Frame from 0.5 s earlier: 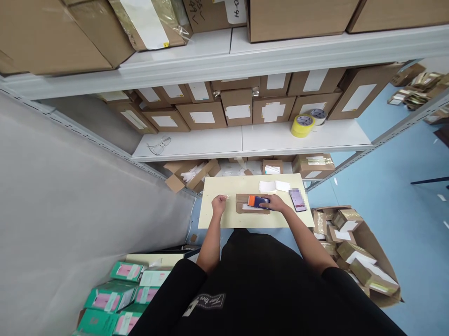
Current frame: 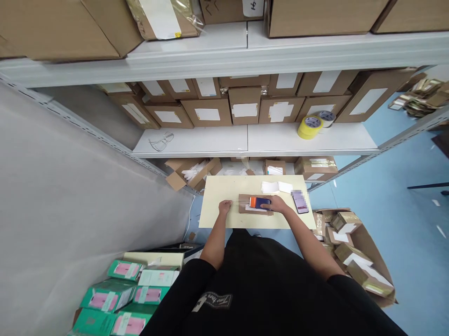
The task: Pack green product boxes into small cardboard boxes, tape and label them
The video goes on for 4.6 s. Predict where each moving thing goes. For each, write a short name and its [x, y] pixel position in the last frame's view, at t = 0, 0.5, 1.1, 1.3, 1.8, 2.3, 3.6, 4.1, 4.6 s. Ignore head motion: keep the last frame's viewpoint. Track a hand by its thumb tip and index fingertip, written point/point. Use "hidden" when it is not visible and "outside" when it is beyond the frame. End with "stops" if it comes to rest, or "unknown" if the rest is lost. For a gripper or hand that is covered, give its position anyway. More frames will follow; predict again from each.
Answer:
orange and blue tape dispenser: [260, 203] [257, 200] [258, 201] [260, 202] [286, 203] [285, 204] [259, 202] [298, 213] [254, 198]
small cardboard box: [254, 204] [254, 205] [255, 205] [257, 204] [257, 204] [256, 203] [255, 204] [271, 205] [246, 197]
left hand: [234, 200]/[233, 204] [242, 203]/[239, 200] [245, 214]/[246, 193] [245, 213]/[246, 194] [244, 213]/[246, 193] [244, 213]/[246, 193] [247, 197]/[246, 196] [262, 196]/[261, 196] [233, 191]/[232, 190]
right hand: [262, 206]/[262, 200] [257, 203]/[264, 201] [255, 202]/[262, 200] [257, 202]/[264, 200] [286, 202]/[292, 202] [283, 204]/[290, 203] [258, 200]/[267, 200] [298, 212]/[306, 217] [255, 198]/[261, 201]

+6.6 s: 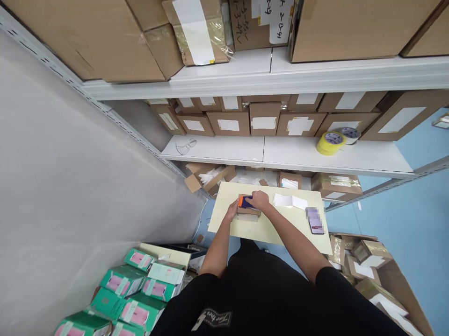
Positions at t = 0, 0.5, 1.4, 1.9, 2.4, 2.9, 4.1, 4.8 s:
orange and blue tape dispenser: [246, 202] [282, 204] [277, 207] [280, 204] [281, 206] [282, 208] [292, 225] [292, 225]
right hand: [247, 198]/[253, 198] [281, 200]/[288, 203] [268, 207]/[270, 203] [264, 207]/[267, 200] unknown

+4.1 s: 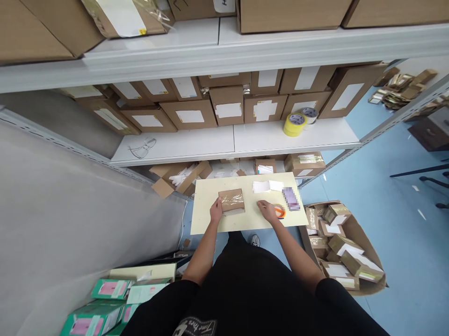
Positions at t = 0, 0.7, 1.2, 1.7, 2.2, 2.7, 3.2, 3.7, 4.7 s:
small cardboard box: [232, 201] [237, 194] stops
white shipping label: [276, 186] [276, 186] [276, 186] [274, 182] [264, 180] [269, 187] [280, 187] [254, 191] [254, 184]
left hand: [220, 198]/[221, 198] [231, 206]/[226, 198] [243, 206]/[240, 195] [240, 206]/[239, 196] [252, 183]/[252, 178] [259, 186]/[258, 187] [269, 181]/[267, 176] [253, 198]/[249, 201] [255, 193]/[252, 192]
right hand: [257, 203]/[257, 205] [246, 207]/[248, 197] [260, 191]/[263, 185] [269, 178]/[271, 184] [258, 187]/[261, 191] [276, 185]/[278, 189] [292, 186]/[290, 189] [263, 187]/[262, 185] [266, 198]/[265, 200]

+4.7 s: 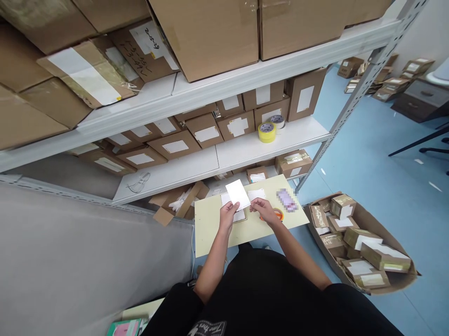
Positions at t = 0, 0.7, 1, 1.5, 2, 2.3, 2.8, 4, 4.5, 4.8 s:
white shipping label: [238, 194] [236, 196] [243, 209] [243, 213] [244, 211] [238, 210] [226, 206] [197, 205] [225, 200] [232, 199]
left hand: [240, 203]/[239, 202] [239, 205]/[238, 203] [246, 209]/[244, 205] [243, 209]/[245, 209] [245, 211]/[247, 211] [239, 210]/[240, 209] [176, 207]/[183, 210] [202, 216]/[203, 212] [223, 208]/[221, 205] [230, 206]/[228, 207]
right hand: [251, 204]/[251, 207] [250, 207]/[251, 209] [249, 207]/[250, 211] [247, 211]/[248, 212] [245, 211]/[248, 212] [237, 209]/[242, 211] [227, 201]/[233, 200] [200, 210]/[205, 211] [230, 204]/[233, 207] [237, 202]/[240, 204]

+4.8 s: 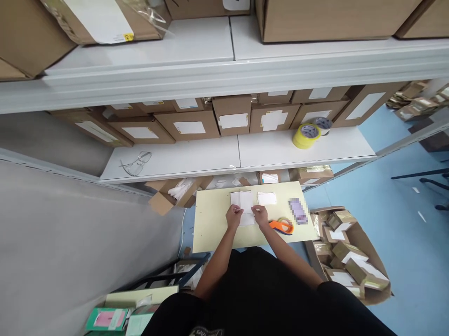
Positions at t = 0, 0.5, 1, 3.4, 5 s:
small cardboard box: [242, 207] [242, 207] [242, 207] [225, 214] outside
left hand: [242, 210]/[239, 210] [241, 208]/[240, 209] [242, 209]/[241, 209] [229, 218]/[223, 203] [418, 292]/[408, 271]
right hand: [251, 207]/[252, 209] [250, 206]/[251, 208] [250, 206]/[250, 207] [234, 225]/[233, 217] [445, 331]/[443, 328]

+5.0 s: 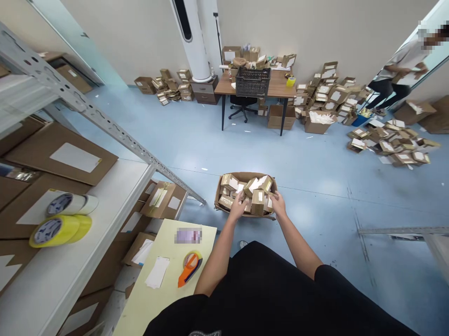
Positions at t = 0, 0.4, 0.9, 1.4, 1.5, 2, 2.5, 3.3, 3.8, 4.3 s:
orange and blue tape dispenser: [190, 267] [190, 267] [190, 267] [190, 267] [190, 267] [197, 265] [186, 280] outside outside outside
left hand: [248, 200]/[242, 191] [244, 203]/[239, 195] [179, 250]/[172, 242] outside outside [154, 332]/[149, 327] [156, 332]/[154, 325] outside outside outside
right hand: [270, 196]/[272, 190] [251, 197]/[251, 191] [190, 235]/[190, 223] [150, 302]/[149, 285] [158, 296]/[157, 281] [205, 273]/[201, 270] [189, 284]/[187, 278] outside outside outside

